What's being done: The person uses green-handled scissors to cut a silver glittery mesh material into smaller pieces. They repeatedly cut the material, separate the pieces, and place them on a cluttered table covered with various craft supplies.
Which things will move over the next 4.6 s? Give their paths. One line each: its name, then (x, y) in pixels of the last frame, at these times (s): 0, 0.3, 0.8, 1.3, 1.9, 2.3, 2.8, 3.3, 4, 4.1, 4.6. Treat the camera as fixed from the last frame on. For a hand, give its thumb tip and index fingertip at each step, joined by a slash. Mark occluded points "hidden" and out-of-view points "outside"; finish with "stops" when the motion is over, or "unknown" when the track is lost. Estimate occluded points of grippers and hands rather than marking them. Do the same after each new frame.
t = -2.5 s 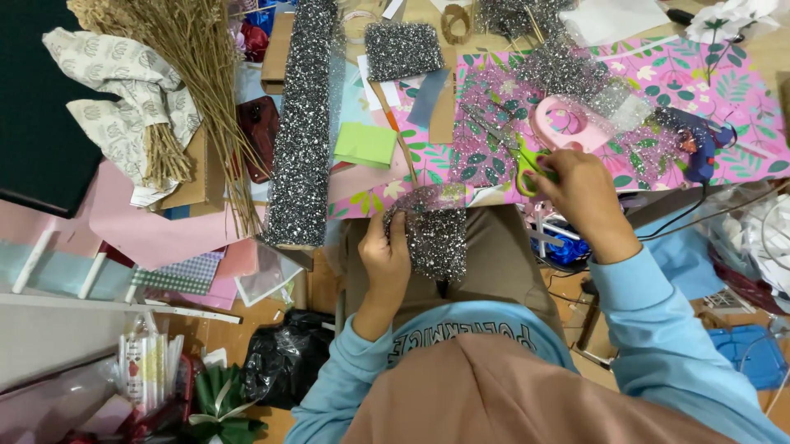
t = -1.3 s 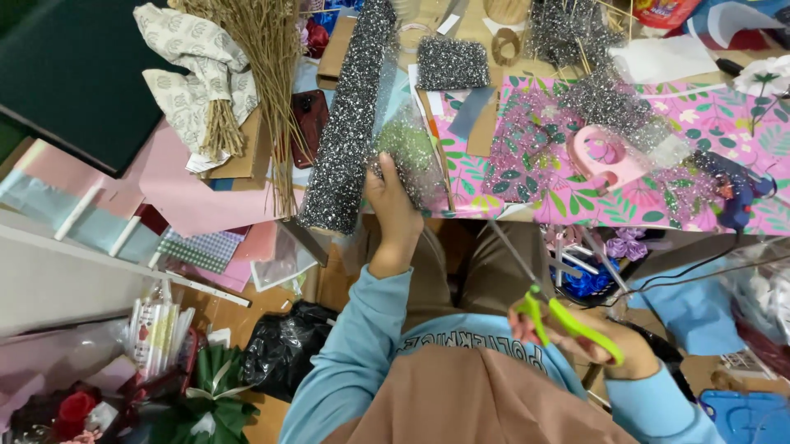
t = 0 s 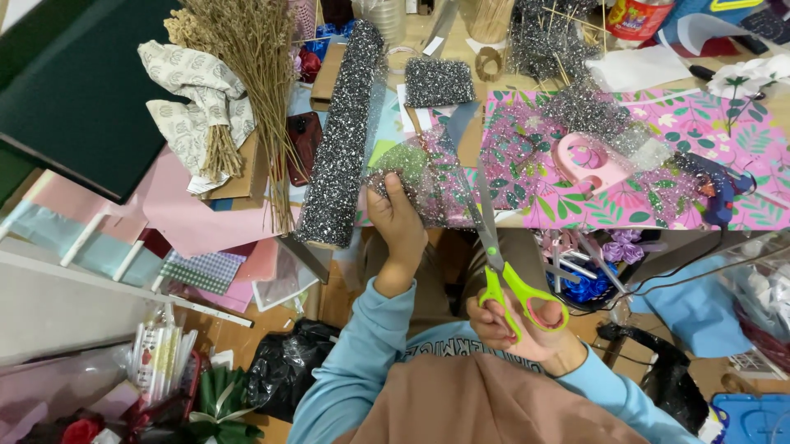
green-handled scissors: (496, 264) (496, 271) (506, 262) (506, 248) (509, 255) (515, 249) (518, 240) (580, 199) (604, 160) (604, 164) (598, 158)
silver glitter mesh piece: (426, 179) (431, 185) (452, 200) (455, 201) (459, 205) (462, 207) (469, 220) (435, 204) (444, 62) (442, 71) (432, 88)
left hand: (391, 182)/(396, 178) (390, 177)/(391, 202) (416, 181)/(424, 187) (418, 185)/(424, 191) (423, 186)/(421, 203) (428, 187)/(433, 191) (441, 194)/(449, 194) (405, 185)/(408, 191) (431, 43)/(429, 43) (427, 58)/(419, 61) (512, 124)/(498, 102)
right hand: (567, 305)/(499, 312) (552, 316)/(510, 324) (564, 316)/(509, 321) (566, 294)/(508, 306) (564, 305)/(513, 313) (566, 295)/(516, 311) (578, 285)/(515, 293) (562, 243)/(560, 236) (601, 190)/(614, 186) (601, 193)/(614, 188) (592, 190)/(610, 181)

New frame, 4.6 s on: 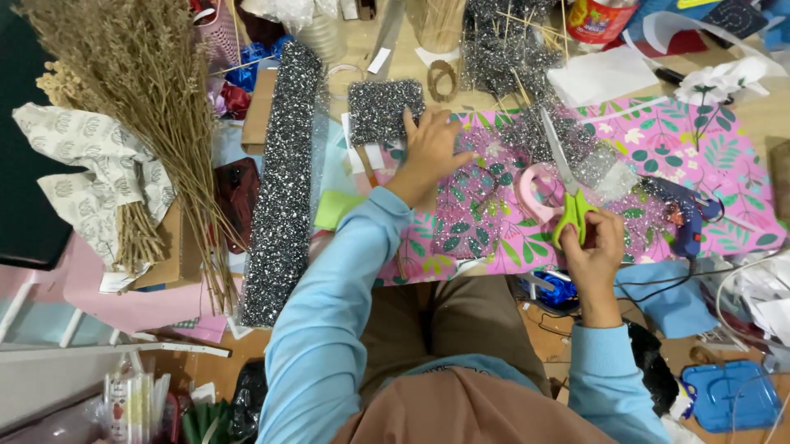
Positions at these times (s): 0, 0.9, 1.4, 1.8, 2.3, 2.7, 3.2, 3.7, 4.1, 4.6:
green-handled scissors: (571, 190) (553, 191) (554, 217) (554, 217) (554, 217) (554, 217) (554, 217) (554, 217) (554, 217) (553, 194)
silver glitter mesh piece: (475, 197) (478, 207) (462, 352) (456, 351) (455, 318) (453, 323) (455, 328) (433, 285) (439, 305) (406, 293)
left hand: (477, 157)/(460, 129) (483, 166)/(499, 159) (408, 253)/(410, 235) (412, 275)/(416, 253) (418, 299)/(426, 280) (412, 302)/(424, 288) (436, 322)/(435, 295) (393, 293)/(388, 281) (407, 305)/(407, 296) (373, 291)/(372, 286)
right hand: (567, 225)/(586, 218) (577, 221)/(589, 192) (579, 311)/(590, 273) (491, 400)/(468, 396) (475, 310)/(483, 311) (473, 309)/(481, 305) (470, 314)/(474, 310) (460, 297)/(465, 277) (454, 308)/(461, 292) (554, 220)/(574, 209)

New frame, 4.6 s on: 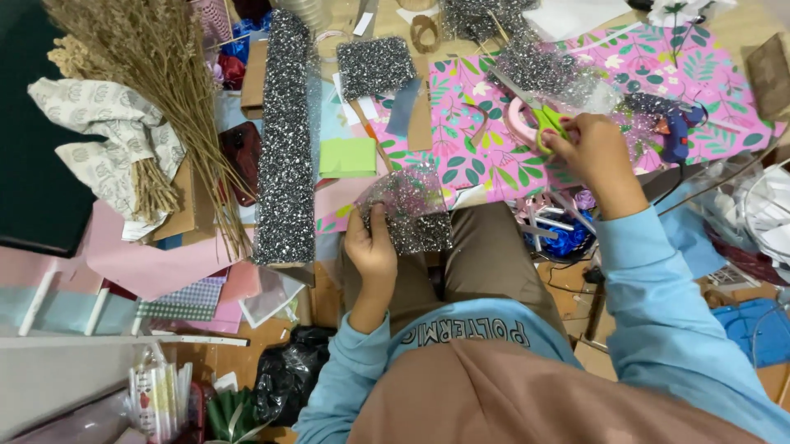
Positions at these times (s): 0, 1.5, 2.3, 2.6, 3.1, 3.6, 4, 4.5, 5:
green-handled scissors: (539, 110) (452, 258) (467, 278) (474, 275) (473, 251) (477, 254) (479, 237) (550, 200) (528, 123)
silver glitter mesh piece: (410, 212) (370, 188) (376, 196) (395, 196) (415, 202) (415, 201) (427, 211) (403, 205) (383, 47)
left hand: (378, 208)/(377, 206) (333, 206)/(339, 203) (336, 202)/(345, 211) (360, 198)/(360, 186) (382, 199)/(379, 183) (374, 198)/(375, 186) (399, 201)/(398, 184) (362, 196)/(369, 196) (344, 31)/(346, 47)
right hand: (544, 138)/(562, 128) (535, 288)/(462, 305) (528, 317)/(491, 326) (538, 318)/(486, 326) (540, 292)/(482, 308) (535, 295)/(492, 309) (541, 279)/(490, 299) (581, 255)/(537, 255) (547, 149)/(559, 130)

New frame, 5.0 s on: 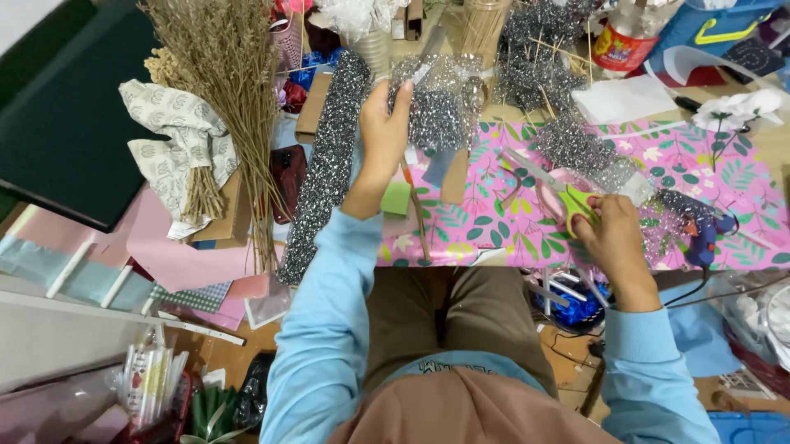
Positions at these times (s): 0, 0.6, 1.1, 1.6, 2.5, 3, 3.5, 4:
green-handled scissors: (562, 191) (565, 196) (576, 205) stops
silver glitter mesh piece: (438, 101) (426, 121) stops
silver glitter mesh piece: (621, 180) (621, 180) (621, 180) (616, 176) (600, 127) (462, 300) (483, 285) (461, 287)
left hand: (408, 85)/(406, 98) (424, 94)/(402, 68) (462, 147)/(460, 127) (453, 278)/(460, 270) (466, 253)/(464, 217) (421, 250)/(454, 238) (457, 269)/(461, 240) (417, 290)/(431, 277)
right hand: (576, 220)/(591, 205) (580, 219)/(593, 203) (616, 227)/(623, 202) (621, 224)/(624, 205) (668, 86)/(633, 78) (476, 329)/(467, 337) (525, 303)/(518, 298) (489, 284)/(492, 273)

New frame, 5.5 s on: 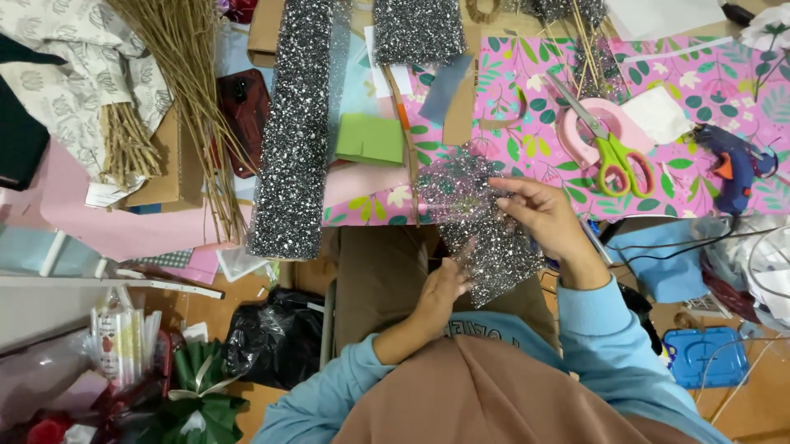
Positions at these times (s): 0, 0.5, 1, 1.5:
left hand: (451, 256)/(476, 243) (470, 267)/(477, 255) (469, 264)/(445, 247) (476, 248)/(474, 241)
right hand: (501, 203)/(496, 181) (496, 198)/(485, 176) (494, 197)/(483, 172) (495, 198)/(480, 171)

